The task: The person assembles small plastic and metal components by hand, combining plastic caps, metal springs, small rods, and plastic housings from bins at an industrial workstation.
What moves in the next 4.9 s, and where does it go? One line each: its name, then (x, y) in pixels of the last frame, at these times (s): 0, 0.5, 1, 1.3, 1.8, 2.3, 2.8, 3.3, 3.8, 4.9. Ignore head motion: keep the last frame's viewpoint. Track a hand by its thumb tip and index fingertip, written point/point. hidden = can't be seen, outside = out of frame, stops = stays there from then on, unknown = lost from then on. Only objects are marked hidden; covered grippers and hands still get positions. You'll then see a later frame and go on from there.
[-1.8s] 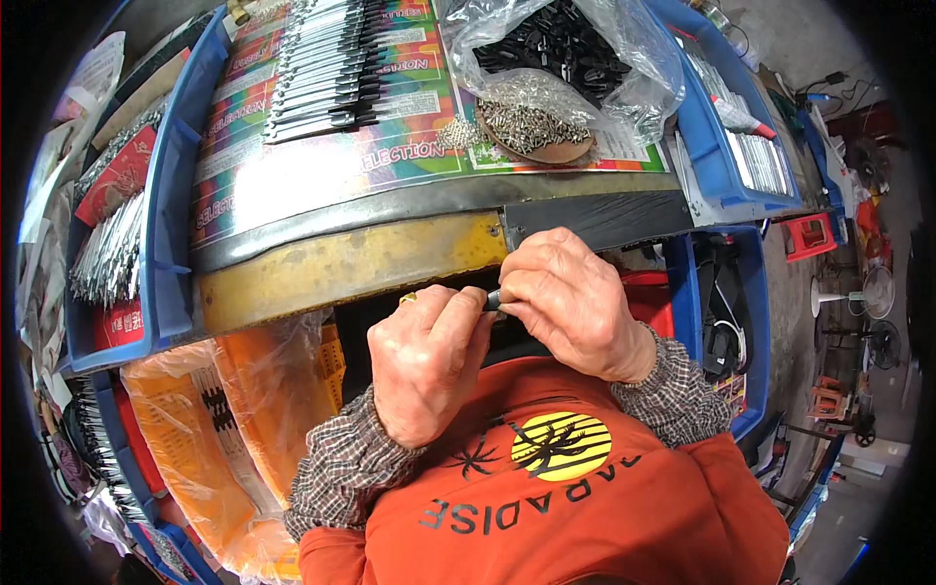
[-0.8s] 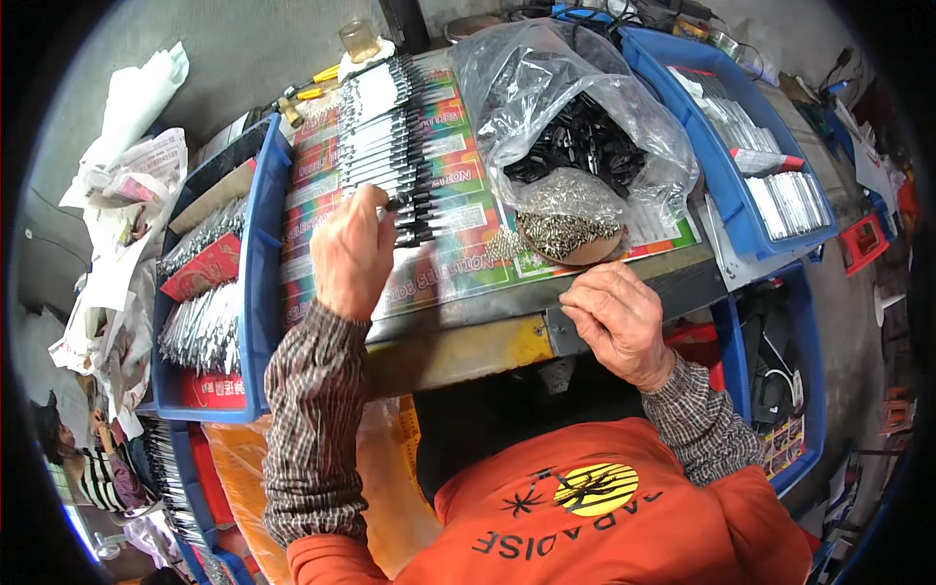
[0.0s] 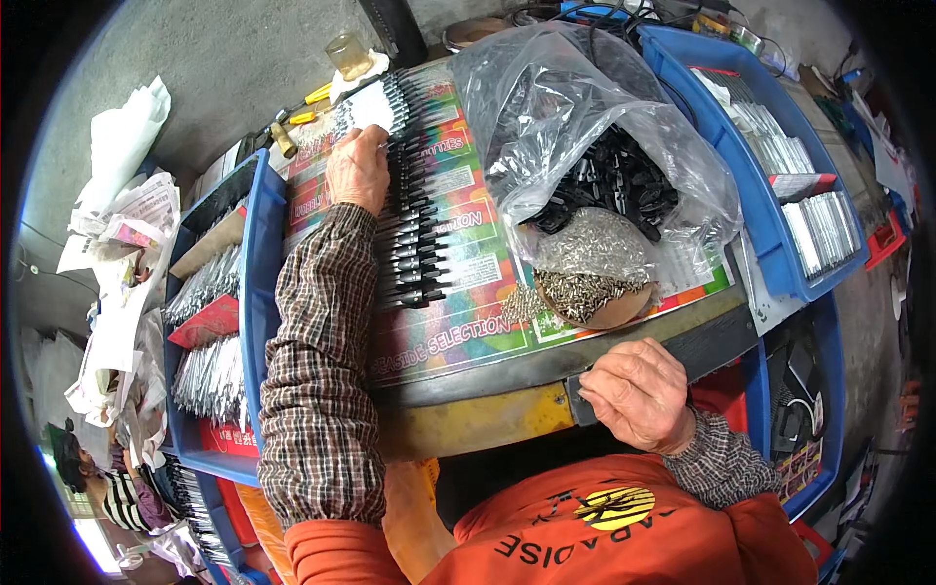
left hand: (378, 149)/(382, 137) (385, 141)/(390, 129) (397, 205)/(403, 202) (349, 332)/(345, 329) (252, 344)/(244, 347) (252, 335)/(245, 327) (236, 335)/(224, 341) (212, 338)/(209, 329) (251, 376)/(246, 365) (522, 428)/(519, 418)
right hand: (587, 390)/(589, 377) (589, 390)/(591, 376) (595, 375)/(596, 366) (597, 365)/(598, 359) (598, 358)/(597, 355) (596, 364)/(599, 362) (706, 317)/(712, 313) (796, 215)/(792, 208) (779, 204)/(774, 190) (726, 329)/(732, 317)

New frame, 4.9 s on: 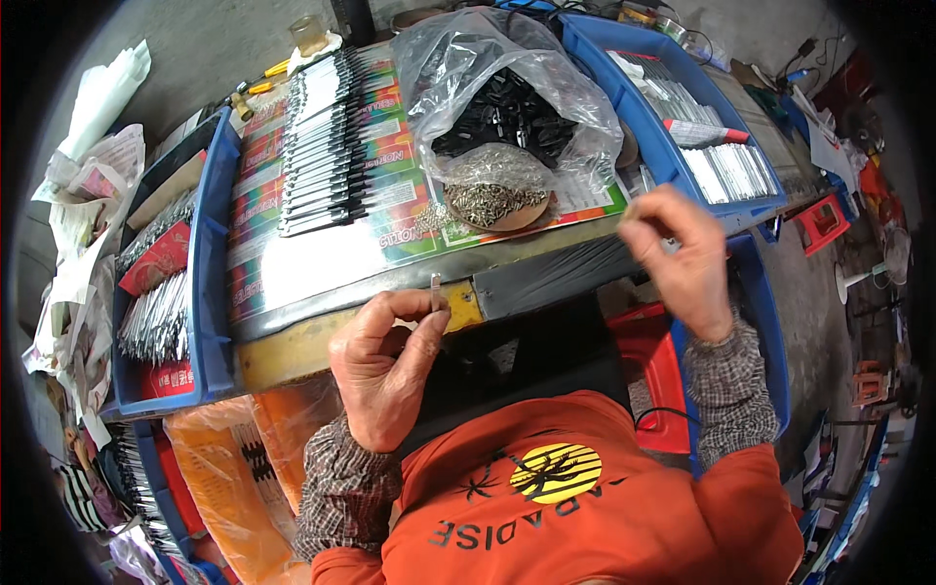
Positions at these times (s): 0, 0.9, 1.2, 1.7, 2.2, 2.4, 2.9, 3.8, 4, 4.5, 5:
silver metal compass leg: (436, 294) (473, 329) (472, 328) (474, 324) (480, 335) (487, 372) (491, 313) (460, 309) (463, 310) (480, 322) (488, 339)
silver metal compass leg: (668, 244) (485, 334) (485, 335) (486, 332) (489, 331) (491, 374) (497, 310) (465, 313) (465, 313) (483, 327) (492, 344)
black plastic compass head: hidden hidden hidden hidden hidden hidden hidden hidden hidden (551, 243) (516, 310)
left hand: (436, 319)/(432, 308) (472, 340)/(478, 329) (473, 341)/(477, 328) (475, 336)/(484, 327) (474, 334)/(483, 329) (490, 364)/(496, 362) (493, 327)/(484, 310) (455, 321)/(453, 308) (455, 322)/(453, 309) (470, 338)/(465, 324) (482, 355)/(479, 338)
right hand: (625, 227)/(630, 216) (481, 356)/(463, 305) (482, 355)/(462, 306) (483, 352)/(464, 302) (491, 343)/(468, 299) (497, 346)/(484, 334) (495, 309)/(493, 298) (574, 125)/(574, 124) (575, 131)/(568, 113) (557, 252)/(548, 206) (518, 313)/(514, 301)

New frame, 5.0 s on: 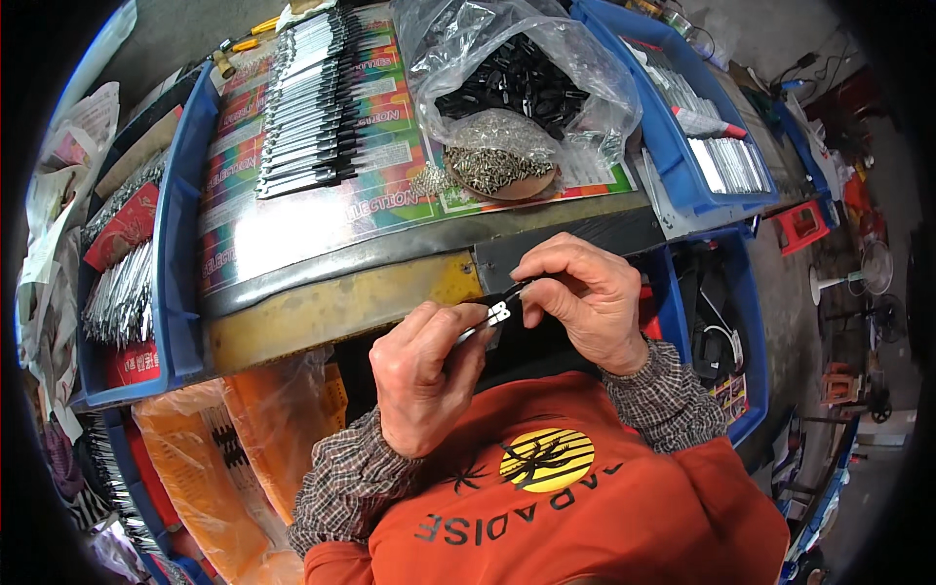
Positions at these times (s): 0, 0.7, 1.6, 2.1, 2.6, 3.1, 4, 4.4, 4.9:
black plastic compass head: (521, 285) (503, 303) (502, 337) (512, 342) (513, 359) (510, 364) (511, 349) (497, 322) (460, 309)
left hand: (479, 333)/(478, 315) (476, 336)/(475, 318) (483, 354)/(485, 337) (488, 359)/(491, 345) (493, 376)/(494, 358) (492, 378)/(490, 363) (490, 362)/(493, 348) (474, 337)/(475, 323) (442, 324)/(437, 310)
right hand: (523, 289)/(518, 275) (511, 287)/(502, 283) (504, 313)/(499, 322) (514, 337)/(509, 335) (515, 370)/(510, 351) (512, 373)/(507, 354) (515, 357)/(509, 334) (540, 261)/(538, 240) (525, 208)/(535, 171)

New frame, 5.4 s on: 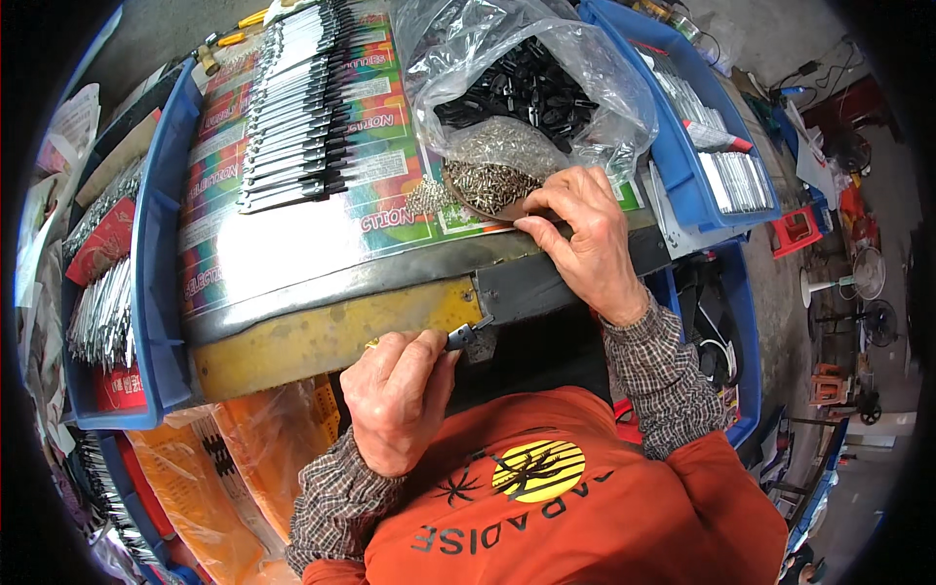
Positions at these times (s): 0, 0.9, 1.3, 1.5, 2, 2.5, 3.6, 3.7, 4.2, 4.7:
black plastic compass head: (461, 336) (478, 355) (478, 360) (478, 359) (477, 356) (475, 356) (489, 346) (490, 344) (470, 327) (461, 327)
left hand: (440, 357)/(438, 343) (464, 373)/(459, 358) (467, 375)/(465, 360) (468, 376)/(464, 358) (464, 373)/(462, 354) (463, 371)/(462, 354) (467, 361)/(475, 342) (469, 359)/(477, 340) (445, 348)/(448, 329) (440, 348)/(440, 331)
right hand: (525, 221)/(534, 200) (492, 344)/(497, 334) (490, 355)/(498, 344) (490, 351)/(489, 338) (497, 353)/(495, 338) (491, 351)/(484, 340) (492, 332)/(489, 338) (492, 334)/(490, 342) (527, 223)/(531, 194) (515, 220)/(524, 202)

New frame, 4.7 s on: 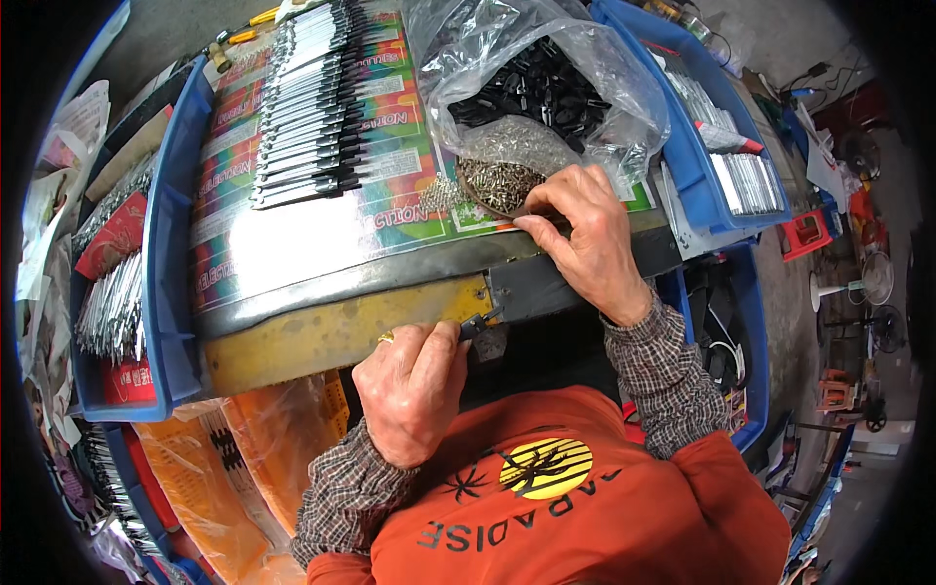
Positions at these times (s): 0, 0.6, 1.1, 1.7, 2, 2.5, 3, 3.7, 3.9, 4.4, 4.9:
black plastic compass head: (472, 326) (480, 340) (482, 348) (480, 350) (486, 349) (497, 353) (495, 357) (474, 321) (394, 241) (309, 84) (329, 65)
tiny metal fastener: hidden (515, 277) (490, 344) (495, 348) (497, 350) (500, 353) (497, 358) (477, 321) hidden hidden hidden
left hand: (451, 347)/(451, 330) (461, 364)/(457, 347) (468, 367)/(465, 350) (465, 365)/(464, 348) (471, 365)/(473, 350) (477, 370)/(479, 354) (475, 368)/(474, 355) (444, 339)/(446, 325) (378, 256)/(371, 246) (296, 94)/(294, 81) (312, 71)/(318, 60)
right hand: (527, 220)/(536, 202) (525, 279)/(529, 270) (497, 351)/(505, 337) (501, 356)/(497, 349) (506, 356)/(502, 349) (506, 363)/(499, 334) (502, 364)/(497, 341) (513, 329)/(511, 291) (518, 296)/(513, 265) (508, 302)/(505, 279) (508, 309)/(504, 286)

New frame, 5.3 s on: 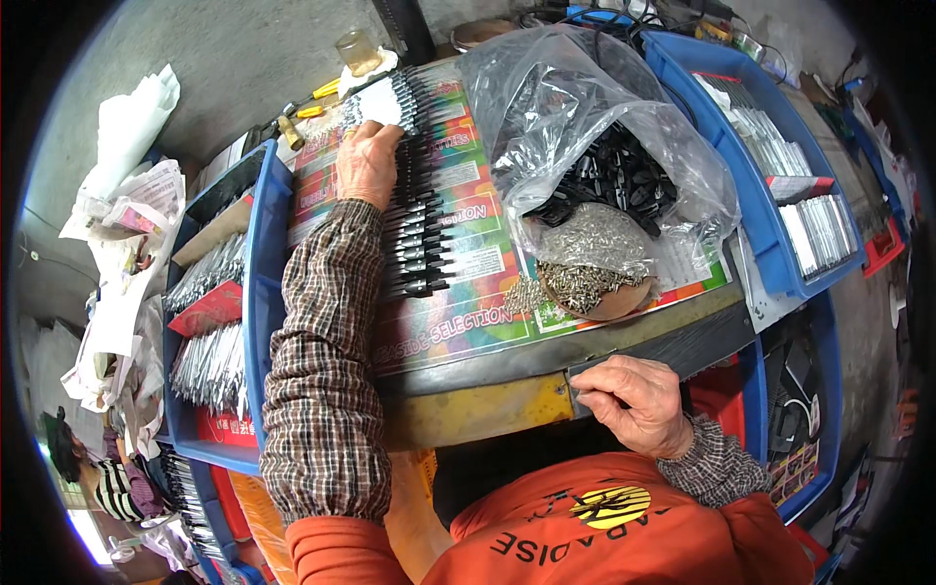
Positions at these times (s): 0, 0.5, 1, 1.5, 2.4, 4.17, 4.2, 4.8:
silver metal compass leg: hidden hidden hidden hidden hidden (363, 351) (383, 363) (554, 416)
silver metal compass leg: hidden hidden hidden hidden hidden (811, 235) (809, 240) (605, 421)
left hand: (393, 141)/(397, 130) (399, 172)/(409, 163) (336, 338)/(338, 329) (247, 341)/(239, 337) (228, 322)/(224, 325) (356, 384)/(351, 378) (381, 388)/(376, 384) (544, 439)/(543, 432)
right hand: (583, 397)/(580, 379) (584, 387)/(580, 372) (595, 372)/(594, 359) (594, 365)/(590, 354) (661, 359)/(664, 347) (805, 244)/(810, 236) (804, 254)/(810, 247) (598, 439)/(587, 410)

